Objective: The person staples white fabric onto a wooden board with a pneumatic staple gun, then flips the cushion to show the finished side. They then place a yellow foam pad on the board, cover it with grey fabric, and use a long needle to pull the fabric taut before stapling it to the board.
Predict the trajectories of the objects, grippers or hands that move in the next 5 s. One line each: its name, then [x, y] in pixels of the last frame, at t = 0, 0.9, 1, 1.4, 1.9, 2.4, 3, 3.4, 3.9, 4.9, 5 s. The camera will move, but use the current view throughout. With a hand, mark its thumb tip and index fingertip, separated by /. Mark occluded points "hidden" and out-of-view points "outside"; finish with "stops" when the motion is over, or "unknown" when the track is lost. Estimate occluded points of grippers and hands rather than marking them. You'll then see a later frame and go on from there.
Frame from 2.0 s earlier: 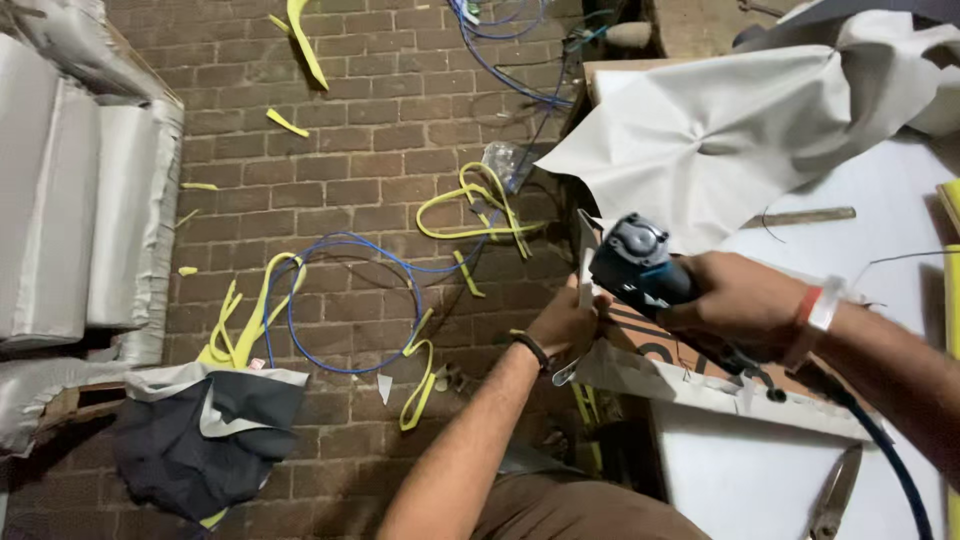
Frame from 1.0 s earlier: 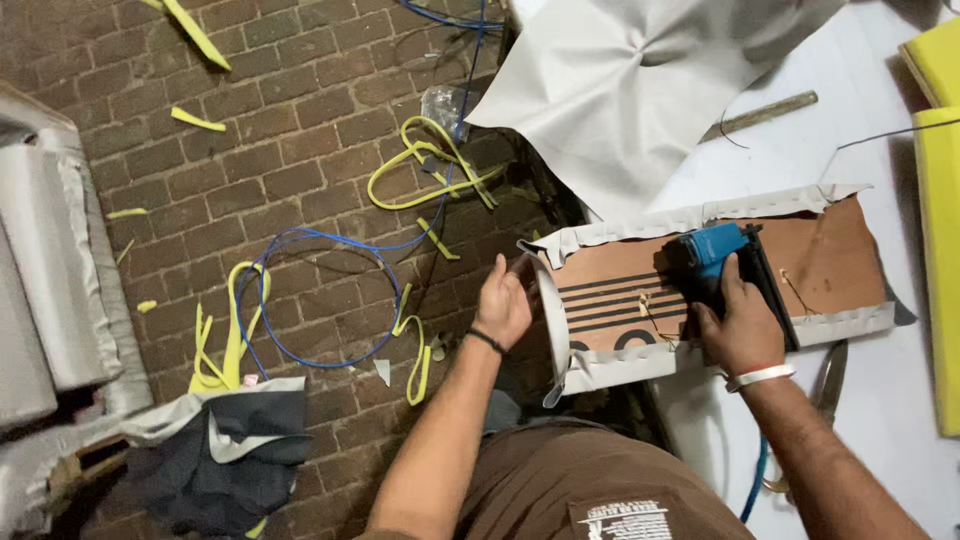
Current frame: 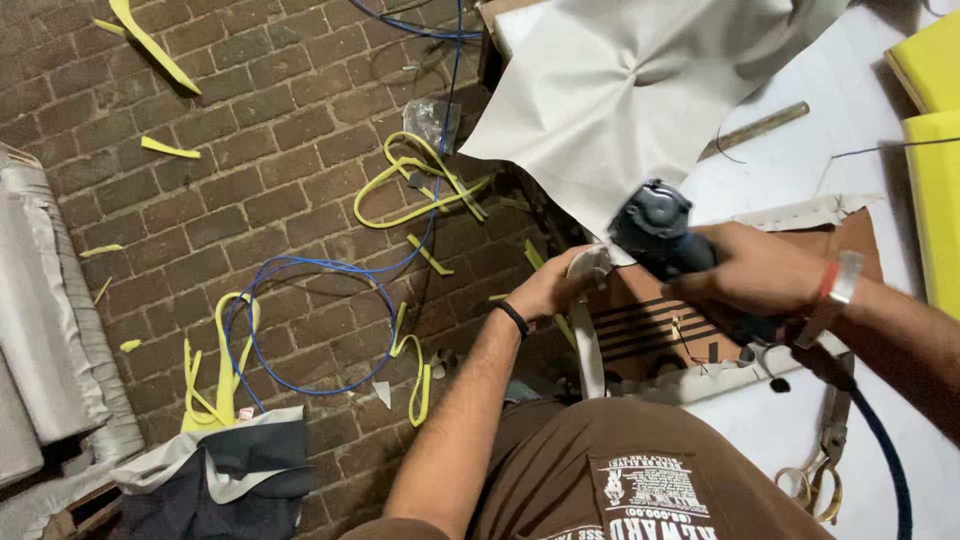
blue pneumatic staple gun: [682, 258] [696, 263] [726, 262] [724, 289] [724, 289] [724, 289] [724, 289] [724, 285] [656, 302] [701, 288] [701, 288]
wooden board wrapped in white fabric: [732, 305] [725, 310] [720, 307] [733, 310] [720, 295] [729, 291] [732, 300] [733, 311] [728, 324] [729, 307] [729, 305]
left hand: [597, 276]/[601, 254] [583, 271]/[589, 251] [556, 251]/[584, 247] [527, 242]/[585, 243] [539, 242]/[581, 236] [544, 272]/[567, 269] [568, 276]/[570, 260] [580, 283]/[575, 268] [585, 293]/[568, 269] [555, 268]/[582, 268] [564, 267]/[585, 267]
right hand: [670, 289]/[679, 277] [681, 282]/[708, 251] [698, 284]/[733, 231] [551, 306]/[572, 295] [551, 285]/[555, 296] [558, 275]/[571, 264] [606, 286]/[613, 285] [698, 321]/[741, 271] [655, 339]/[663, 319] [581, 327]/[591, 312] [556, 304]/[575, 311]

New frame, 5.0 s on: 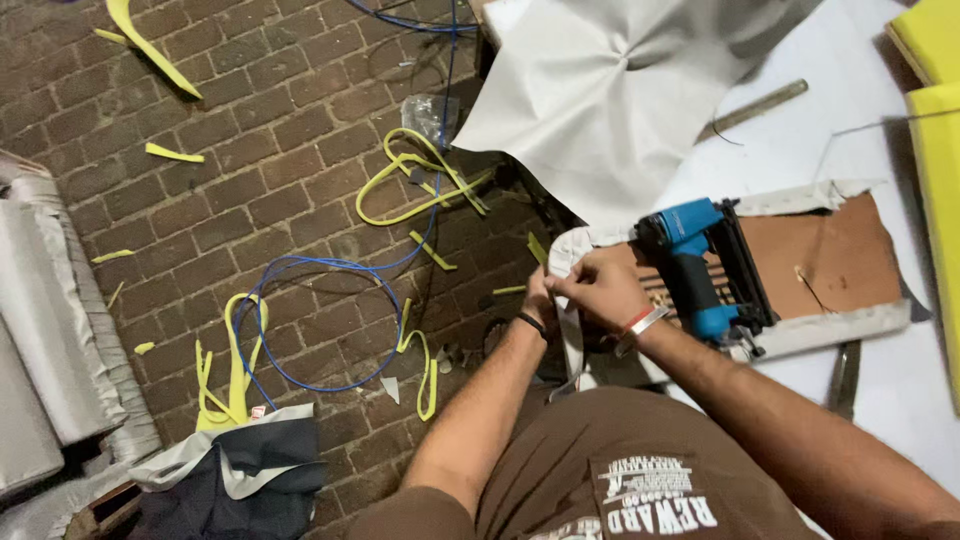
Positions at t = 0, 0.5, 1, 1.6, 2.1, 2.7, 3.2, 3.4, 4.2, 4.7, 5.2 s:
blue pneumatic staple gun: [702, 267] [702, 267] [702, 267] [700, 246] [673, 255] [592, 265] [669, 267] [660, 262] [640, 256] [593, 300] [686, 286]
wooden board wrapped in white fabric: [732, 280] [735, 263] [732, 277] [742, 290] [721, 304] [721, 309] [742, 304] [734, 295] [743, 312] [741, 336] [750, 348]
left hand: [561, 247]/[583, 247] [543, 250]/[579, 255] [556, 249]/[566, 240] [573, 246]/[571, 240] [577, 251]/[558, 247] [544, 247]/[569, 260] [556, 283]/[577, 280] [571, 269]/[567, 261] [582, 262]/[570, 257] [588, 277]/[588, 263] [611, 305]/[590, 261]
right hand: [551, 283]/[571, 290] [566, 265]/[581, 271] [568, 253]/[569, 250] [671, 283]/[718, 232] [667, 285]/[685, 275] [594, 291]/[619, 279] [662, 297]/[677, 278] [662, 296]/[673, 280] [638, 275]/[645, 254] [611, 322]/[621, 299] [680, 310]/[693, 283]

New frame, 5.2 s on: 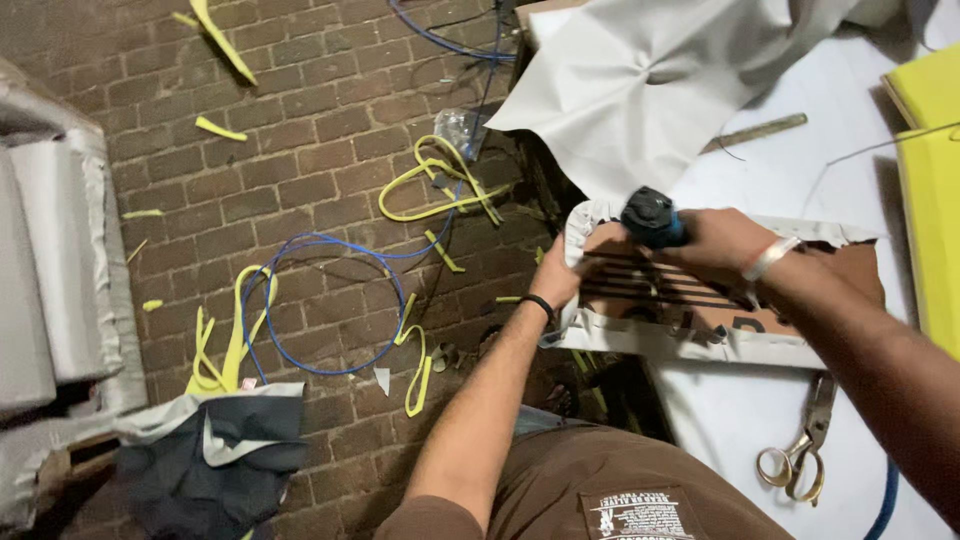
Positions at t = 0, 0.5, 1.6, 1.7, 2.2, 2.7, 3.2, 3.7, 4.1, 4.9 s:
blue pneumatic staple gun: [667, 233] [733, 270] [733, 270] [733, 270] [733, 270] [738, 270] [612, 299] [600, 288] [642, 264] [592, 236]
wooden board wrapped in white fabric: [717, 288] [735, 278] [737, 281] [737, 280] [743, 279] [741, 290] [735, 282] [733, 286] [737, 280] [733, 287]
left hand: [602, 255]/[588, 219] [545, 315]/[562, 291] [561, 303]/[559, 296] [562, 307]/[562, 290] [571, 287]/[585, 284] [591, 304]/[593, 292] [605, 309]/[597, 293] [592, 318]/[589, 291] [577, 268]/[591, 258] [572, 248]/[597, 247]
right hand: [661, 256]/[675, 241] [652, 293]/[636, 254] [558, 283]/[584, 314] [563, 286]/[582, 315] [589, 290]/[595, 298] [715, 281]/[761, 234] [618, 324]/[642, 307] [614, 302]/[625, 288] [613, 271]/[625, 270] [609, 256]/[628, 245]

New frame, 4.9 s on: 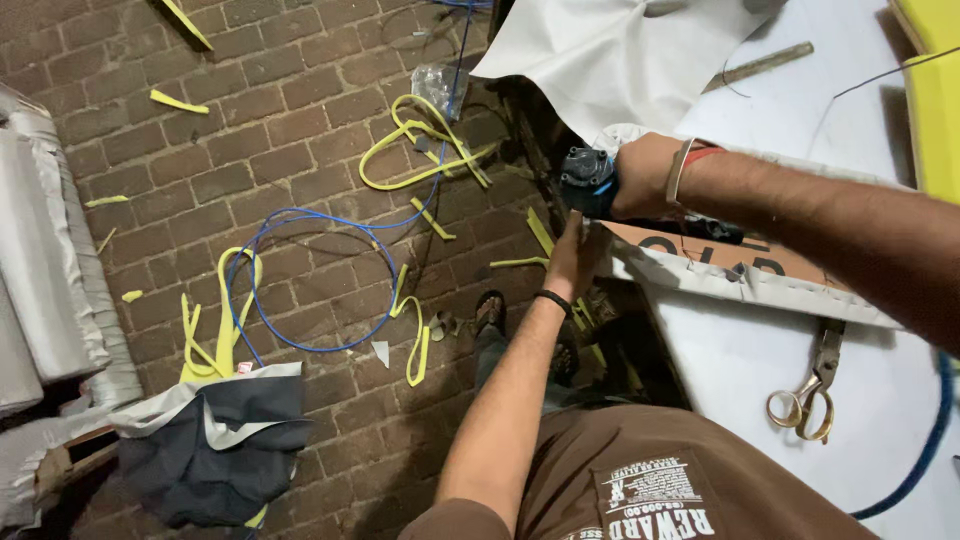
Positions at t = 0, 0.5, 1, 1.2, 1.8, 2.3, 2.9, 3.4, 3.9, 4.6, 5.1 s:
blue pneumatic staple gun: [600, 186] [616, 183] [677, 228] [675, 242] [736, 296] [811, 356] [864, 312] [823, 293] [712, 216] [631, 216] [843, 351]
wooden board wrapped in white fabric: [742, 233] [746, 229] [751, 225] [756, 225] [768, 231] [783, 233] [783, 233] [783, 233] [783, 233] [776, 223] [796, 242]
left hand: [574, 202]/[598, 199] [616, 224]/[599, 193] [612, 222]/[586, 182] [619, 221]/[597, 181] [632, 225]/[617, 189] [786, 335]/[785, 290] [896, 384]/[885, 308] [834, 269]/[843, 307] [626, 254]/[602, 225] [624, 266]/[625, 256] [600, 242]/[607, 224]
right hand: [618, 207]/[638, 194] [636, 208]/[642, 192] [676, 216]/[657, 218] [683, 228]/[660, 227] [731, 298]/[745, 289] [862, 359]/[832, 328] [918, 314]/[889, 304] [896, 295]/[853, 269] [732, 243]/[727, 212] [670, 231]/[687, 224] [846, 359]/[896, 323]

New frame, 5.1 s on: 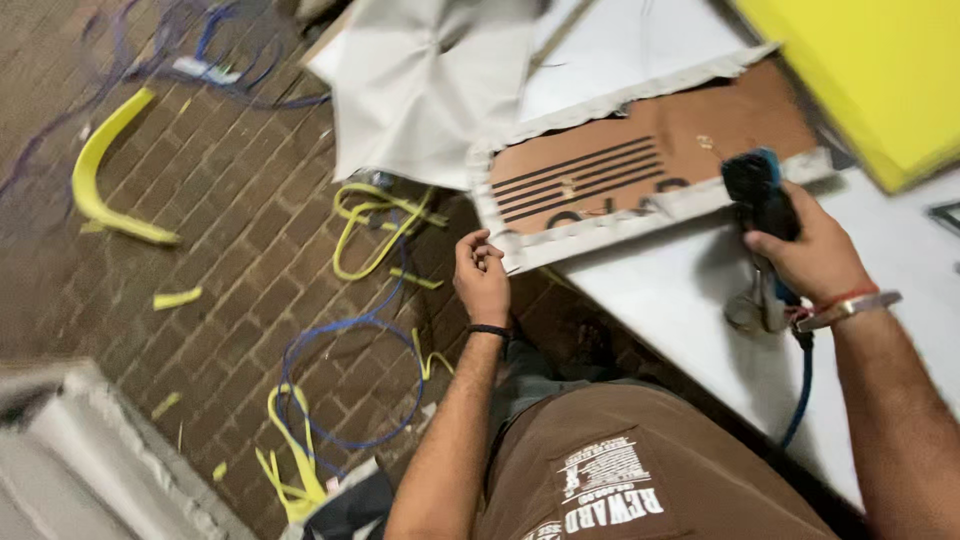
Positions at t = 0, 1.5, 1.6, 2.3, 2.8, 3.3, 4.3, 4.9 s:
blue pneumatic staple gun: [765, 222] [857, 340] stops
wooden board wrapped in white fabric: [648, 162] [635, 186] [631, 187] [702, 148] [702, 148] [695, 142] [768, 94] outside
black smartphone: hidden [713, 469] [768, 382] [743, 223] [774, 206] [776, 188] [844, 214] [950, 195]
left hand: [489, 254]/[487, 236] [557, 251]/[572, 245] [565, 249]/[577, 245] [654, 250]/[658, 242] [638, 248]/[643, 240] [635, 191]/[643, 183] [660, 105]/[652, 100] [536, 184]/[538, 163]
right hand: [745, 240]/[774, 182] [764, 458]/[776, 455] [789, 458]/[818, 414] [787, 222]/[743, 201] [822, 205]/[764, 180] [823, 213]/[794, 163] [931, 224]/[843, 194] outside/[930, 178]

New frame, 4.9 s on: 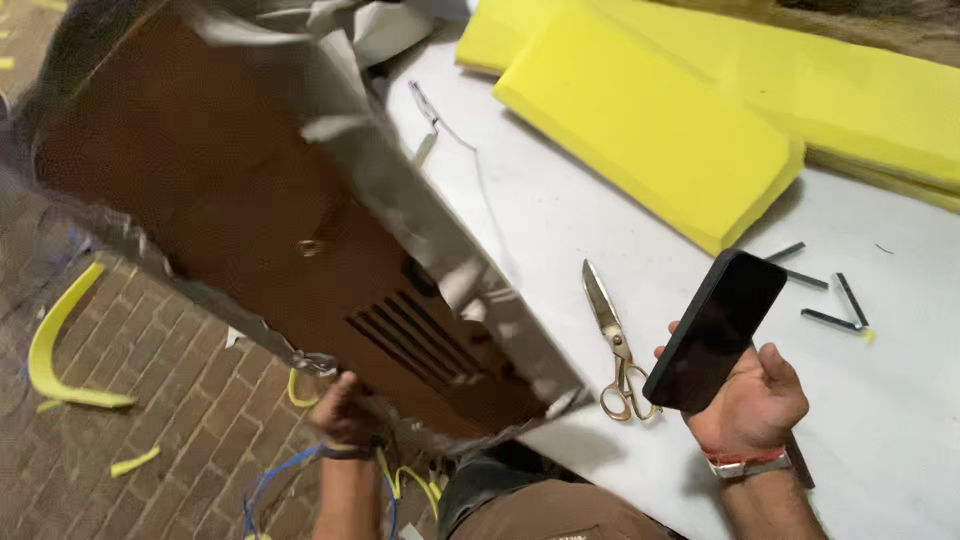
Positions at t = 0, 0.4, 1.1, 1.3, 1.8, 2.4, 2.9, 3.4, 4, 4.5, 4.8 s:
wooden board wrapped in white fabric: [300, 240] [428, 307] [436, 308] [440, 306] [454, 298] [441, 284] [405, 289] [253, 282] [125, 294] [210, 311] [311, 330]
black smartphone: [715, 330] [628, 327] [615, 346] [633, 337] [746, 167] [647, 156] stops
left hand: [350, 375]/[353, 350] [476, 345]/[486, 346] [459, 345]/[467, 342] [460, 347]/[468, 345] [460, 338]/[468, 339] [321, 327]/[315, 318] [299, 339]/[319, 343] [192, 305]/[182, 245] [142, 281]/[205, 233] [228, 307]/[261, 306] [235, 325]/[259, 301]
right hand: [771, 348]/[701, 309] [686, 338]/[635, 302] [667, 335]/[635, 320] [679, 329]/[646, 318] [778, 137]/[771, 143] [579, 236]/[602, 213] [530, 245]/[551, 203] [399, 272]/[409, 241] [148, 277]/[169, 310] [186, 299]/[202, 324] [502, 286]/[515, 272]

